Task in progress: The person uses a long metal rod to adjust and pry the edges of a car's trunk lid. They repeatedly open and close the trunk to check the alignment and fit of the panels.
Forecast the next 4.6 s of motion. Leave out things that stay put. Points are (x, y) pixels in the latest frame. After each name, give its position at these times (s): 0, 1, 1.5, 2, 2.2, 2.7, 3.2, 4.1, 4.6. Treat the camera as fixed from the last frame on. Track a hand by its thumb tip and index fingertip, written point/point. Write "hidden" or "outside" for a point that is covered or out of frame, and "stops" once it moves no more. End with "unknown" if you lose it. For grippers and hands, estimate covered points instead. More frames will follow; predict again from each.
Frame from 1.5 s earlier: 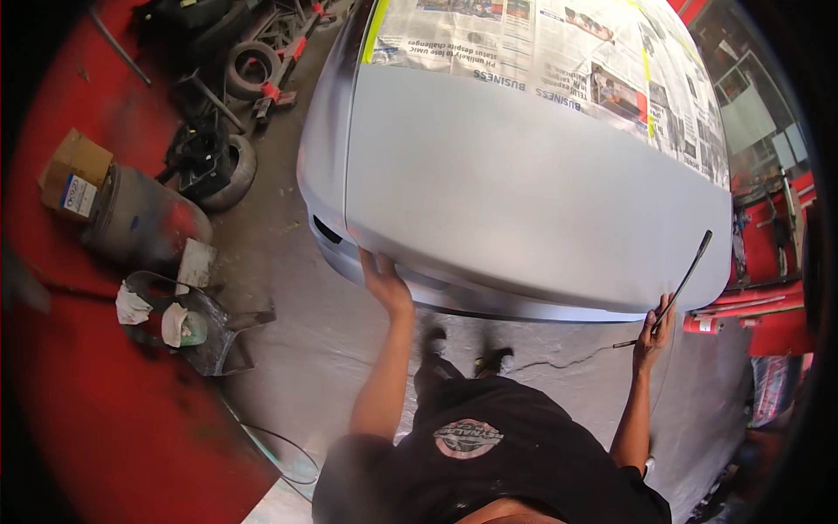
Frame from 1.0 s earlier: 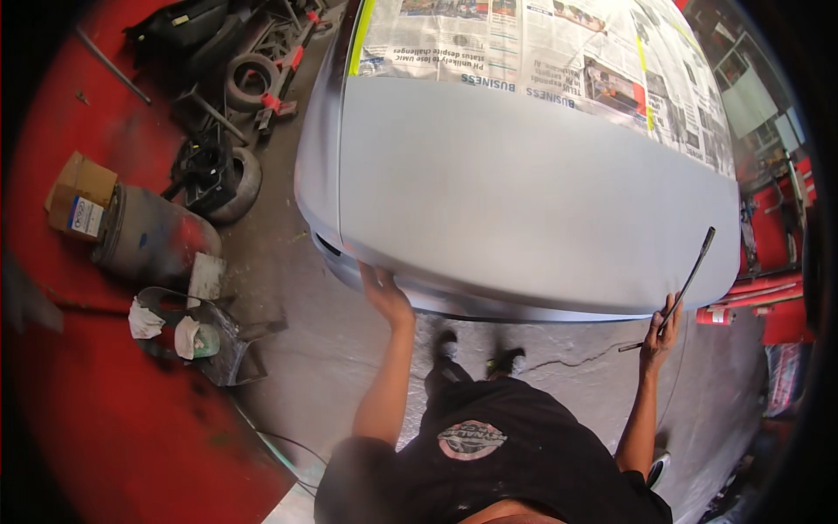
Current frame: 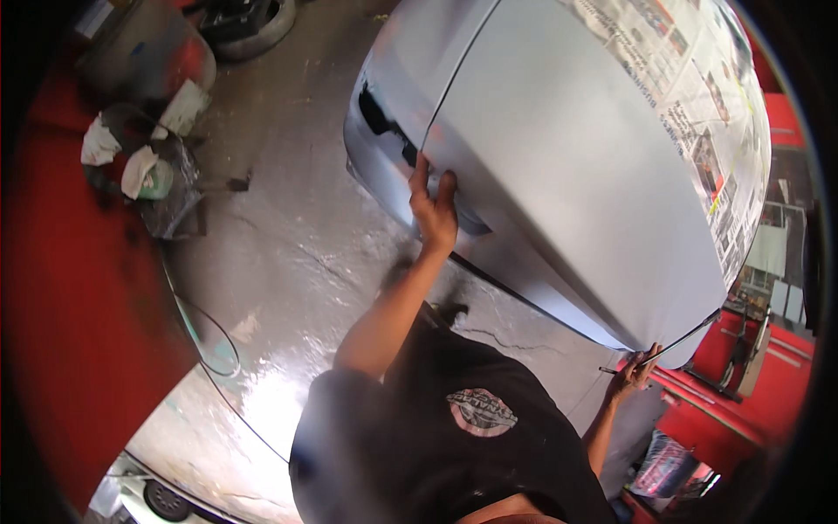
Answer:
long metal T-handle socket wrench: (673, 345) (672, 341) (669, 336) (654, 331) (673, 354) (675, 353) (670, 355) (686, 360) (686, 361)
gray primed car trunk lid: (563, 190) (556, 208) (616, 225) (664, 319) (666, 332) (669, 327) (673, 315) (684, 329) (683, 328)
left hand: (446, 176)/(419, 156) (455, 177)/(421, 155) (545, 249)/(556, 227) (614, 331)/(639, 307) (636, 320)/(646, 296) (652, 324)/(655, 294) (640, 303)/(644, 274) (664, 317)/(661, 289) (664, 303)/(660, 276)
right hand: (642, 354)/(656, 344) (643, 351)/(659, 343) (632, 350)/(650, 343) (628, 356)/(648, 352) (646, 368)/(660, 367) (660, 360)/(666, 359) (666, 356)/(666, 351) (676, 363)/(679, 359) (676, 363)/(679, 359)

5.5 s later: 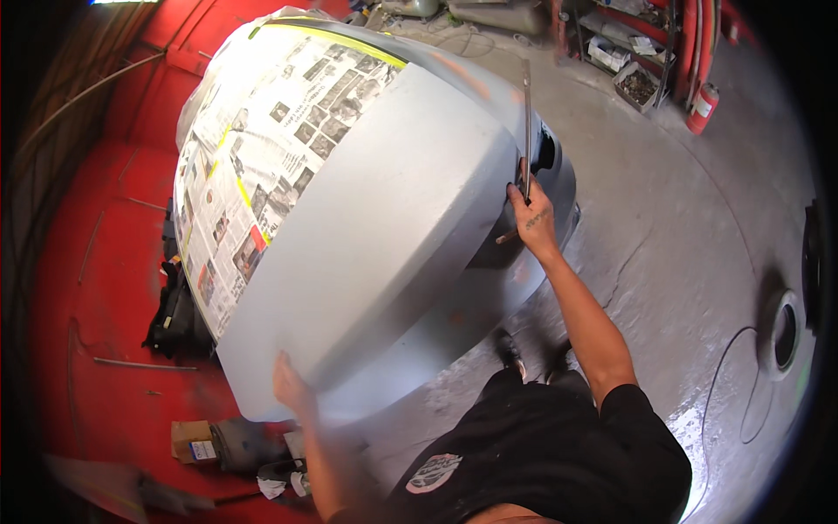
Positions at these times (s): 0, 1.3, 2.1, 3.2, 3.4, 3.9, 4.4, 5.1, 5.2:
long metal T-handle socket wrench: (528, 138) (591, 95) (416, 67) (321, 33) (314, 32) (306, 34) (315, 43) stops
gray primed car trunk lid: (386, 249) (342, 258) (193, 150) (159, 141) (164, 131) stops
left hand: (283, 367)/(283, 356) (166, 308)/(170, 295) (118, 163)/(116, 151) unknown
right hand: (512, 188)/(521, 167) (581, 111)/(551, 103) (448, 110)/(427, 101) (334, 39)/(317, 54) (328, 39)/(311, 53) (321, 36)/(306, 52) (326, 49)/(313, 64) (317, 45)/(305, 62) (314, 44)/(302, 61)

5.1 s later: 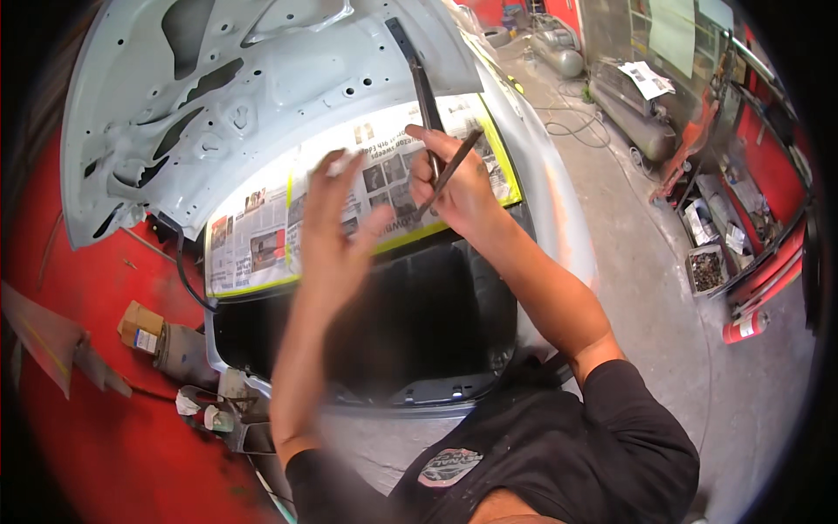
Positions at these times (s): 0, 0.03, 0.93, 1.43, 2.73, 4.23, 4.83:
long metal T-handle socket wrench: (429, 118) (429, 116) (409, 107) (406, 102) (390, 100) (360, 71) (357, 58)
left hand: (371, 196)/(336, 145) (412, 219)/(378, 162) (380, 142)/(355, 106) (380, 147)/(383, 128) (371, 146)/(368, 132) (336, 123)/(329, 99) (338, 89)/(327, 75)
right hand: (429, 133)/(408, 135) (427, 130)/(404, 132) (401, 177)/(392, 169) (399, 201)/(399, 183) (391, 101)/(367, 119) (365, 52)/(344, 62) (375, 40)/(354, 57)

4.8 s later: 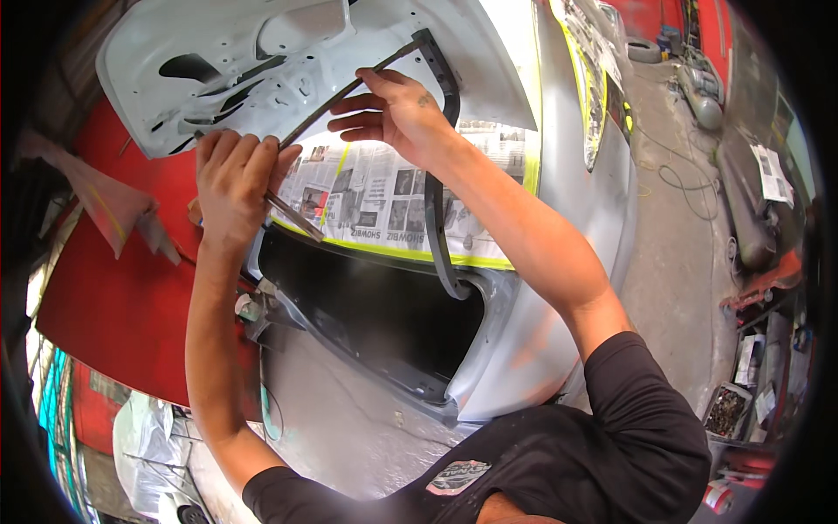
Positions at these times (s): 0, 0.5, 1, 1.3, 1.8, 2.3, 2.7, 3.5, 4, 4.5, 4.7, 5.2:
long metal T-handle socket wrench: (334, 101) (337, 111) (335, 106) (339, 110) (337, 105) (338, 108) (339, 114) (331, 139) (344, 123) (342, 130) (330, 145) (305, 190)
gray primed car trunk lid: (288, 68) (288, 68) (288, 68) (288, 68) (288, 68) (288, 68) (319, 81) (327, 77) (330, 68) (321, 81) (291, 98) (222, 171)
left hand: (293, 150)/(275, 142) (297, 146)/(273, 182) (273, 153)/(271, 190) (273, 162)/(284, 162) (248, 173)/(272, 165) (245, 180)/(274, 170) (246, 187)/(273, 178) (259, 223)/(277, 221) (238, 229)/(272, 206) (246, 229)/(277, 209) (239, 242)/(267, 223) (229, 262)/(262, 248)
right hand: (368, 71)/(358, 83) (374, 65)/(360, 80) (361, 69)/(352, 84) (366, 68)/(360, 83) (365, 63)/(357, 81) (498, 64)/(487, 76) (460, 117)/(459, 133) (458, 124)/(463, 137) (462, 120)/(458, 141) (397, 108)/(392, 127) (370, 117)/(363, 136) (340, 138)/(332, 153)

